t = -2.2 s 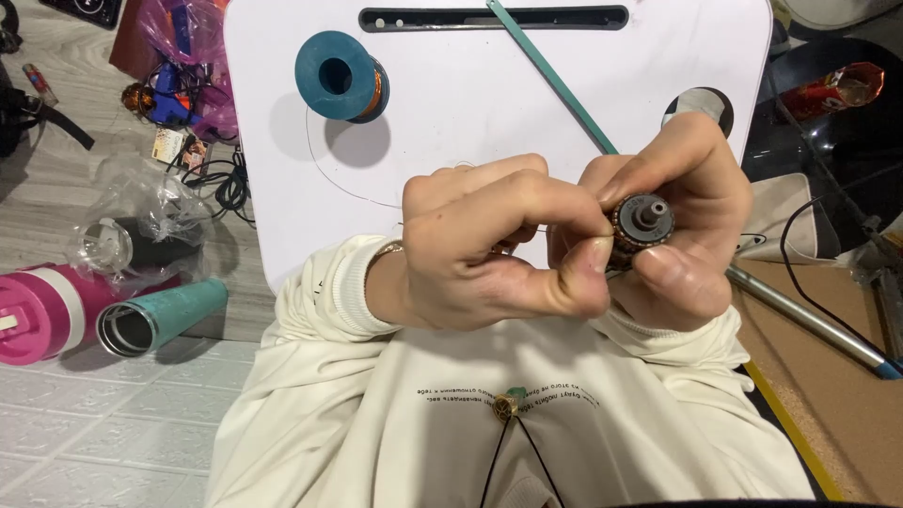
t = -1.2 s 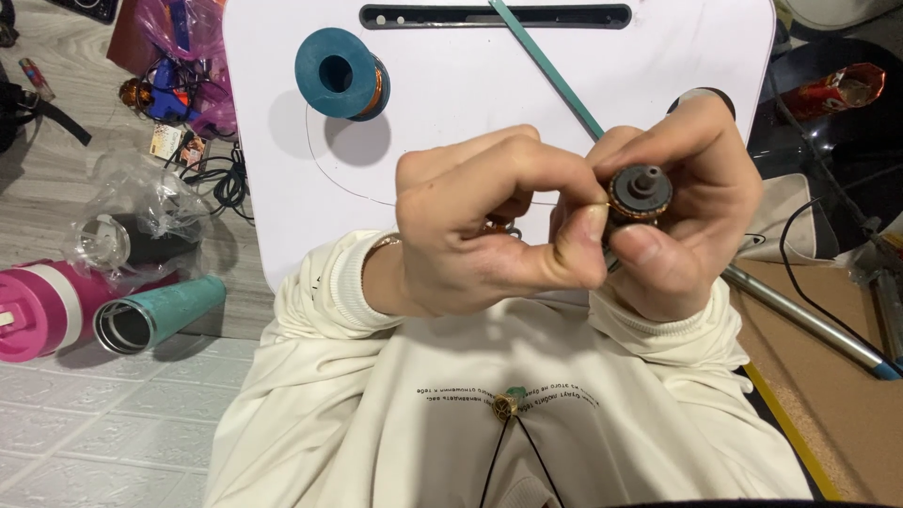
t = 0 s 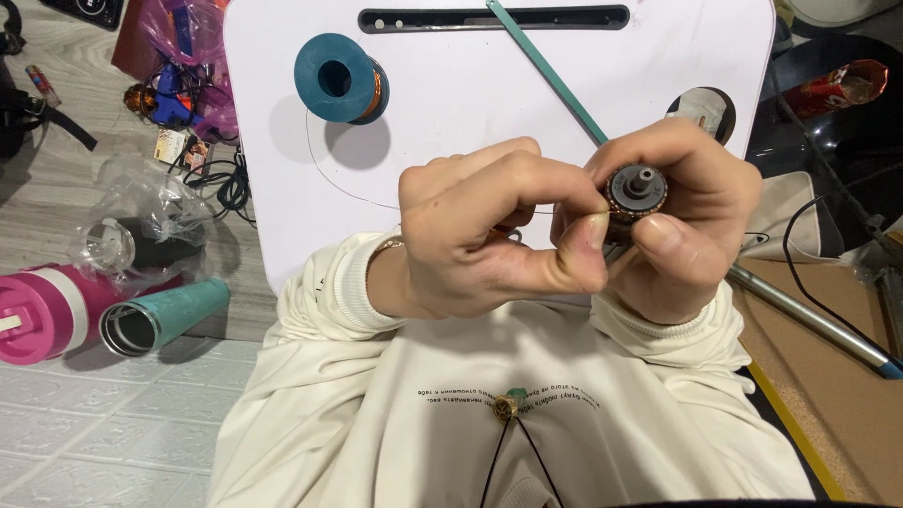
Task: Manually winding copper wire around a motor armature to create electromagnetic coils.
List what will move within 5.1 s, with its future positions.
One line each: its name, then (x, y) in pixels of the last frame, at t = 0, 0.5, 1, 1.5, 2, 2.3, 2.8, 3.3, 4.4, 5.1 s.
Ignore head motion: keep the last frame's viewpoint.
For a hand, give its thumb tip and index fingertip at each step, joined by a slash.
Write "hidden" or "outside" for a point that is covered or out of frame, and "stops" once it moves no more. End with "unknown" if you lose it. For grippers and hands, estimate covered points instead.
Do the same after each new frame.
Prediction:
motor armature with copper windings: (635, 195) (639, 201) (636, 202) (639, 213) (639, 204) (635, 199) (628, 194) (636, 201) (637, 209) (624, 188)
thin copper wire: (607, 212) (610, 221) (606, 219) (609, 232) (608, 219) (602, 212) (598, 210) (603, 214) (607, 223) (591, 201)
left hand: (605, 209)/(590, 202) (611, 222)/(599, 213) (603, 215)/(591, 213) (604, 227)/(590, 225) (609, 218)/(594, 211) (598, 211)/(585, 204) (594, 210)/(579, 203) (604, 213)/(588, 206) (605, 220)/(591, 215) (592, 207)/(571, 195)
right hand: (640, 216)/(601, 174) (636, 224)/(597, 186) (638, 233)/(600, 182) (637, 237)/(605, 202) (629, 226)/(616, 164) (620, 229)/(643, 165) (618, 229)/(616, 165) (633, 229)/(620, 172) (624, 248)/(621, 181) (611, 228)/(610, 150)

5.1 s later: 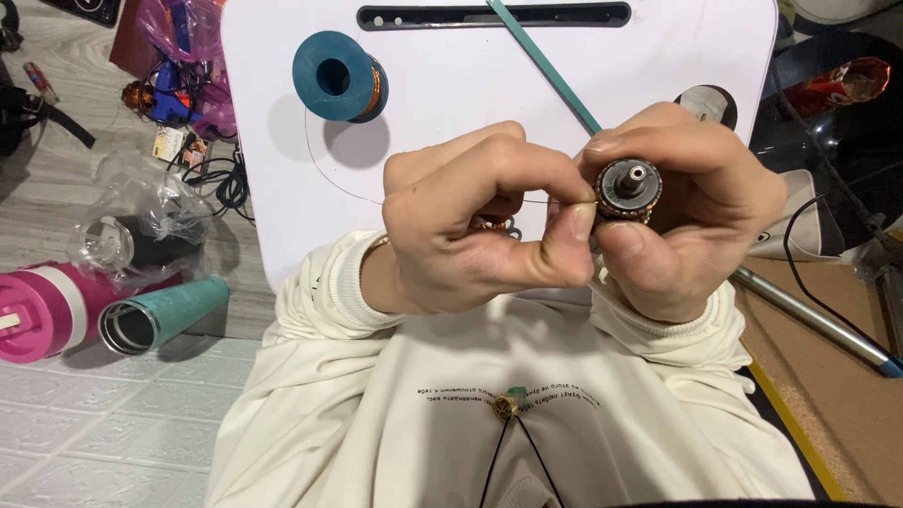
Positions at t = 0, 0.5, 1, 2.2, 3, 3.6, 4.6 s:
motor armature with copper windings: (628, 189) (633, 192) (639, 200) (640, 206) (643, 209) (645, 223) (641, 224)
thin copper wire: (594, 202) (601, 208) (608, 217) (609, 222) (611, 230) (616, 247) (613, 245)
left hand: (596, 209)/(574, 196) (598, 210)/(584, 201) (611, 240)/(590, 209) (604, 221)/(592, 212) (610, 228)/(596, 218) (610, 252)/(600, 233) (610, 249)/(593, 234)
right hand: (615, 229)/(613, 150) (633, 222)/(604, 156) (643, 224)/(600, 176) (649, 232)/(600, 180) (640, 233)/(604, 187) (644, 248)/(599, 205) (639, 250)/(593, 209)

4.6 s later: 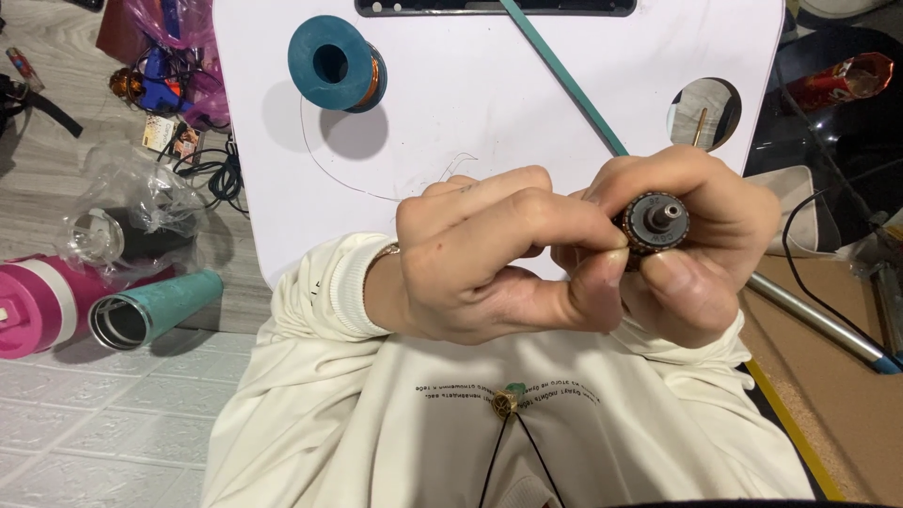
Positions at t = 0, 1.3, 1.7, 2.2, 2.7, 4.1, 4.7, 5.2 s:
motor armature with copper windings: (655, 224) (663, 227) (651, 216) (662, 216) (661, 211) (637, 205) (650, 214) (649, 209)
thin copper wire: (626, 247) (631, 237) (616, 230) (631, 231) (631, 229) (606, 221) (616, 225) (608, 232)
left hand: (624, 252)/(604, 234) (627, 248)/(610, 228) (614, 231)/(599, 215) (628, 241)/(614, 222) (630, 235)/(612, 219) (603, 220)/(585, 207) (606, 222)/(599, 214) (600, 229)/(587, 221)
right hand: (654, 252)/(603, 207) (656, 259)/(663, 183) (637, 240)/(638, 177) (666, 243)/(618, 195) (657, 244)/(612, 195) (634, 236)/(650, 166) (663, 239)/(651, 174) (659, 227)/(660, 165)

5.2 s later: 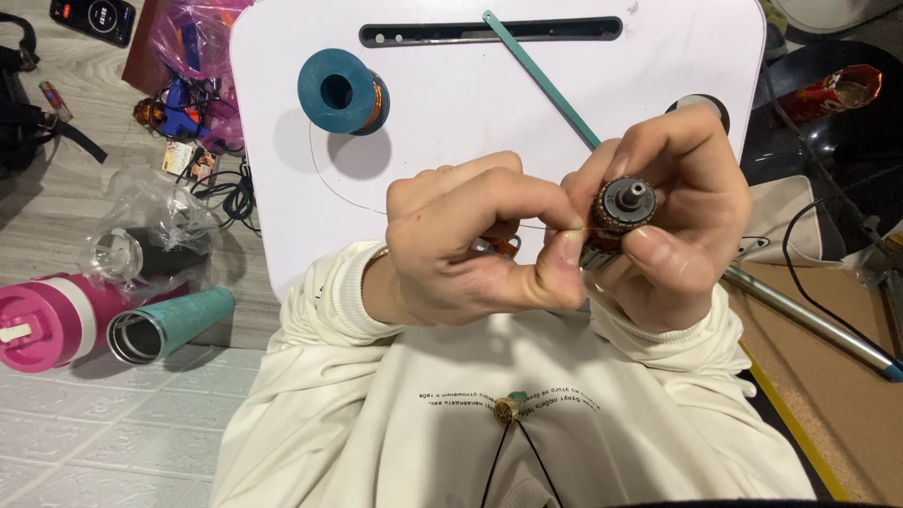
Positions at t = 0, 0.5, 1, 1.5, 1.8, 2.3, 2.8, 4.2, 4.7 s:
left hand: (577, 227)/(565, 221) (582, 225)/(568, 223) (592, 223)/(582, 216) (586, 222)/(578, 213) (586, 224)/(579, 219) (583, 218)/(578, 213) stops
right hand: (630, 224)/(633, 170) (628, 228)/(638, 175) (630, 236)/(629, 181) (639, 243)/(627, 181) (641, 244)/(626, 185) (633, 240)/(629, 181) (636, 245)/(627, 186) (625, 220)/(601, 168) (628, 230)/(600, 181)

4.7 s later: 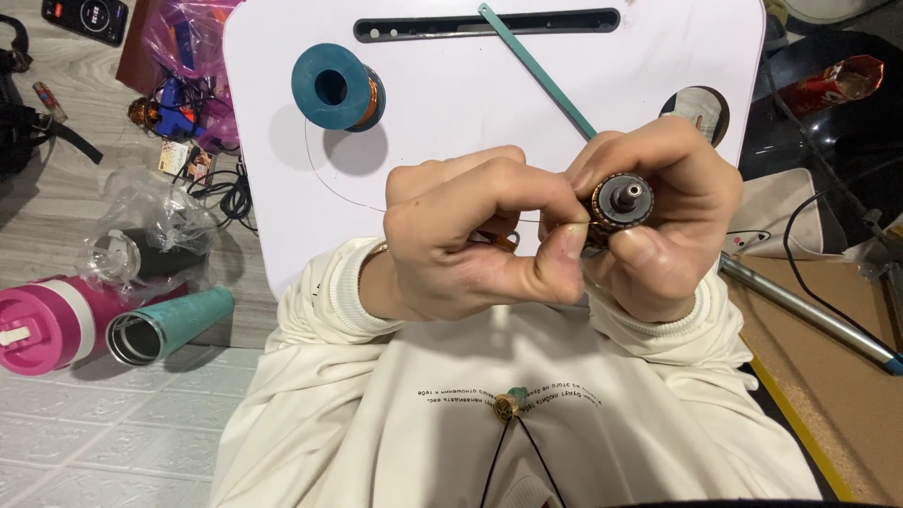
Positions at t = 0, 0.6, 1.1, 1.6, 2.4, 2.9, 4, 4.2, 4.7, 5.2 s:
motor armature with copper windings: (619, 205) (622, 212) (624, 214) (621, 206) (619, 194) (626, 193) (632, 208) (634, 205) (624, 193) (613, 173)
thin copper wire: (587, 223) (589, 229) (592, 223) (589, 211) (584, 201) (589, 198) (600, 217) (601, 214) (593, 201) (581, 185)
left hand: (590, 223)/(570, 214) (589, 227)/(572, 219) (586, 223)/(577, 214) (575, 211)/(570, 202) (572, 201)/(564, 195) (576, 198)/(570, 192) (592, 216)/(585, 204) (596, 215)/(587, 203) (584, 198)/(573, 194) (569, 185)/(560, 178)
right hand: (626, 229)/(597, 179) (627, 238)/(594, 188) (625, 238)/(607, 180) (625, 236)/(628, 166) (596, 229)/(627, 160) (616, 224)/(608, 159) (620, 231)/(610, 182) (622, 228)/(610, 180) (597, 230)/(632, 156) (609, 205)/(601, 139)

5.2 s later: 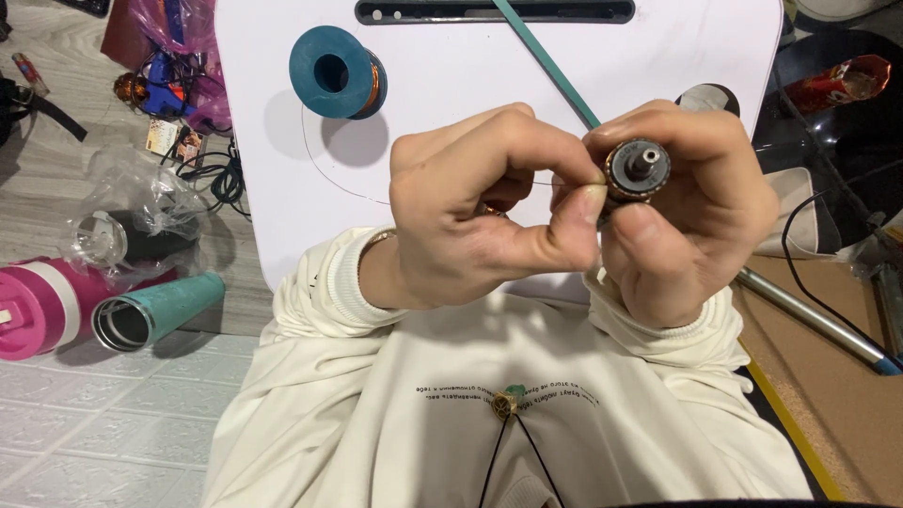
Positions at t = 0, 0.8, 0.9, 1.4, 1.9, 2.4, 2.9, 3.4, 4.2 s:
motor armature with copper windings: (636, 172) (652, 192) (651, 193) (661, 193) (664, 203) (672, 197) (660, 196) (658, 191) (646, 171)
thin copper wire: (605, 185) (618, 203) (619, 202) (627, 205) (631, 213) (635, 207) (629, 208) (623, 203) (618, 191)
left hand: (591, 184)/(583, 178) (617, 207)/(601, 193) (619, 206)/(598, 194) (617, 202)/(612, 194) (621, 214)/(616, 199) (621, 197)/(618, 190) (616, 205)/(610, 202) (613, 206)/(606, 193) (610, 194)/(596, 186)
right hand: (632, 207)/(623, 136) (660, 213)/(621, 165) (651, 218)/(619, 165) (661, 219)/(664, 145) (653, 228)/(661, 163) (659, 219)/(674, 159) (646, 218)/(671, 151) (643, 227)/(644, 153) (640, 209)/(628, 130)

